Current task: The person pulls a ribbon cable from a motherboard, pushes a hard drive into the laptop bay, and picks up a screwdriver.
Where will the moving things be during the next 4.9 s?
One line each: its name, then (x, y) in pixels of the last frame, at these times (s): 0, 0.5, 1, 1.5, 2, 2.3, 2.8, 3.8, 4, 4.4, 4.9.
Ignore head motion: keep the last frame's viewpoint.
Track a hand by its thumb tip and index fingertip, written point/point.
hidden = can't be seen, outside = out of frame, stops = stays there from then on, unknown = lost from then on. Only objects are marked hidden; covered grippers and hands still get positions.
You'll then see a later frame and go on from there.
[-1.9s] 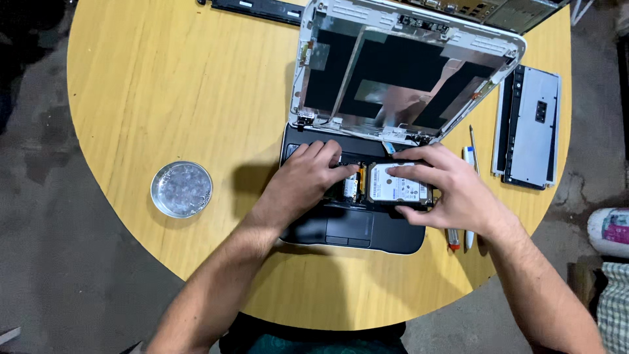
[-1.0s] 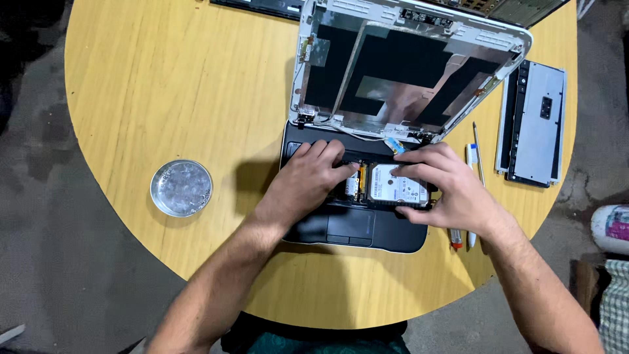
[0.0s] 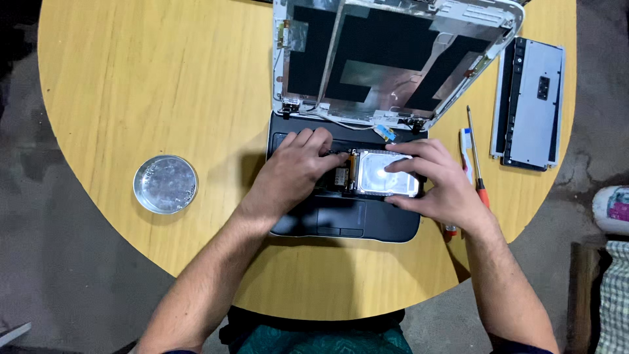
left hand: (330, 157)/(341, 161) (330, 159)/(341, 161) (332, 160)/(339, 161) (333, 159)/(338, 163) (330, 158)/(339, 163) (330, 158)/(337, 162) (329, 153)/(329, 158) (315, 159)/(336, 157) (308, 159)/(335, 159) (308, 159)/(332, 160) (333, 163)/(346, 154)
right hand: (388, 198)/(386, 170) (386, 198)/(384, 169) (360, 194)/(358, 184) (346, 189)/(348, 185) (345, 190)/(348, 191) (357, 178)/(354, 170) (354, 166)/(348, 159) (355, 167)/(351, 159) (357, 169)/(350, 160) (357, 167)/(349, 159) (356, 161)/(354, 157)

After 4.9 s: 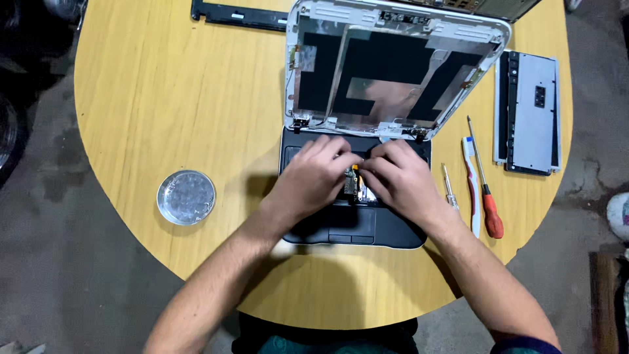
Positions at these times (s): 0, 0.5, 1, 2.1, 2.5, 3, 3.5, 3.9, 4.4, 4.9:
left hand: (343, 172)/(355, 163) (352, 173)/(351, 173) (344, 166)/(349, 163) (361, 197)/(351, 193) (359, 193)/(352, 190) (355, 194)/(351, 192) (357, 193)/(354, 190) (358, 190)/(354, 192) (359, 207)/(354, 197) (346, 177)/(357, 176)
right hand: (364, 169)/(363, 166) (410, 202)/(411, 176) (410, 203)/(413, 180) (409, 202)/(409, 177) (406, 199)/(416, 183) (418, 201)/(416, 176) (419, 205)/(429, 186) (418, 204)/(426, 185) (416, 204)/(425, 186) (357, 204)/(359, 196)

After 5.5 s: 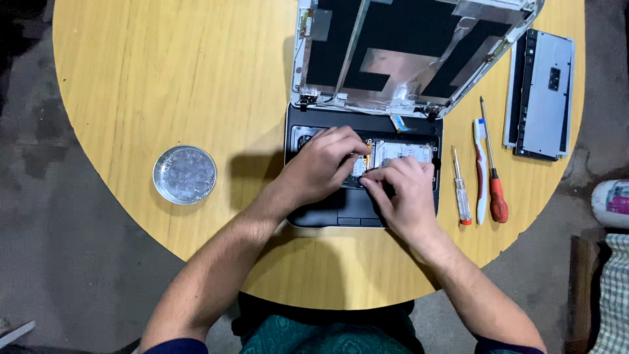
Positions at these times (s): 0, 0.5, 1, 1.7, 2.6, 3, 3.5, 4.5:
silver laptop hard drive with white label: (403, 161) (404, 162) (408, 160) (406, 161) (410, 156) (416, 153) (410, 159) (410, 159)
left hand: (356, 156)/(369, 154) (363, 180)/(364, 169) (357, 155)/(365, 144) (354, 150)/(363, 143) (367, 178)/(365, 172) (362, 178)/(361, 173) (361, 177)/(359, 172) (369, 179)/(362, 175)
right hand: (363, 182)/(366, 179) (410, 190)/(411, 158) (420, 184)/(424, 161) (429, 188)/(434, 160) (436, 181)/(445, 156) (430, 179)/(436, 138) (418, 188)/(429, 147) (417, 183)/(423, 154)

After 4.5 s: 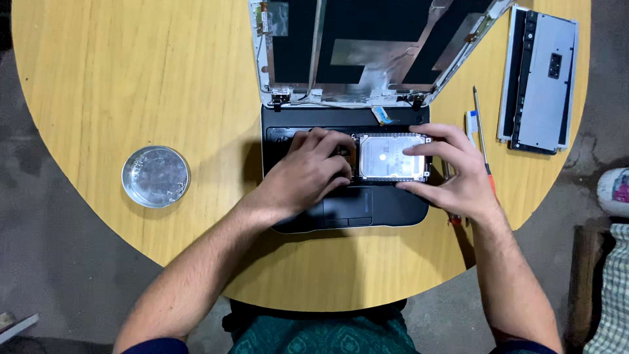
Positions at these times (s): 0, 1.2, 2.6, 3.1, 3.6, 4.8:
left hand: (350, 179)/(343, 175) (343, 181)/(339, 177) (341, 170)/(339, 166) (343, 172)/(341, 170) stops
right hand: (401, 183)/(405, 153) (402, 182)/(413, 155) (399, 182)/(414, 156) (397, 183)/(409, 160) (397, 183)/(402, 159) (412, 187)/(417, 144)

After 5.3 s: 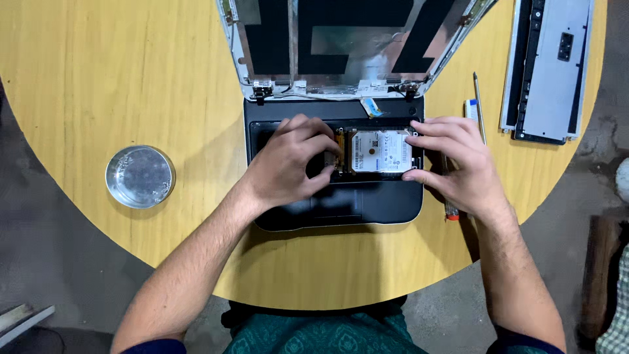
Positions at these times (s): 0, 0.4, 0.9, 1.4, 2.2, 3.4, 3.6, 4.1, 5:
left hand: (331, 166)/(336, 156) (315, 155)/(329, 139) (257, 104)/(213, 60) (274, 102)/(243, 55) (265, 97)/(246, 61) (267, 98)/(238, 67) stops
right hand: (403, 175)/(407, 140) (409, 177)/(416, 131) (410, 179)/(419, 127) (409, 179)/(413, 127) (407, 183)/(397, 144) stops

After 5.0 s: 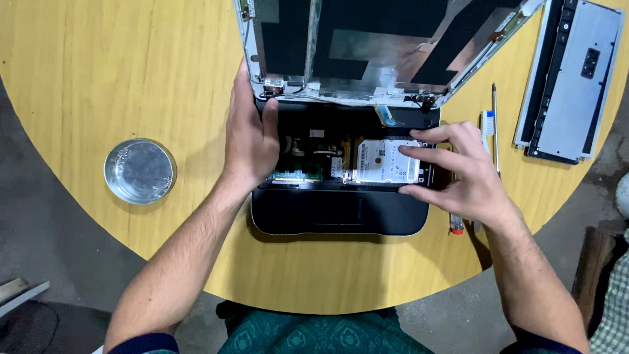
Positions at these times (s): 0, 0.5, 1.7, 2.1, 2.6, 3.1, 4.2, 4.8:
right hand: (401, 193)/(403, 151) (415, 198)/(416, 151) (355, 185)/(361, 140) (350, 185)/(362, 132) (347, 183)/(361, 140) (365, 183)/(362, 142) (388, 185)/(383, 157) (345, 176)/(354, 172)

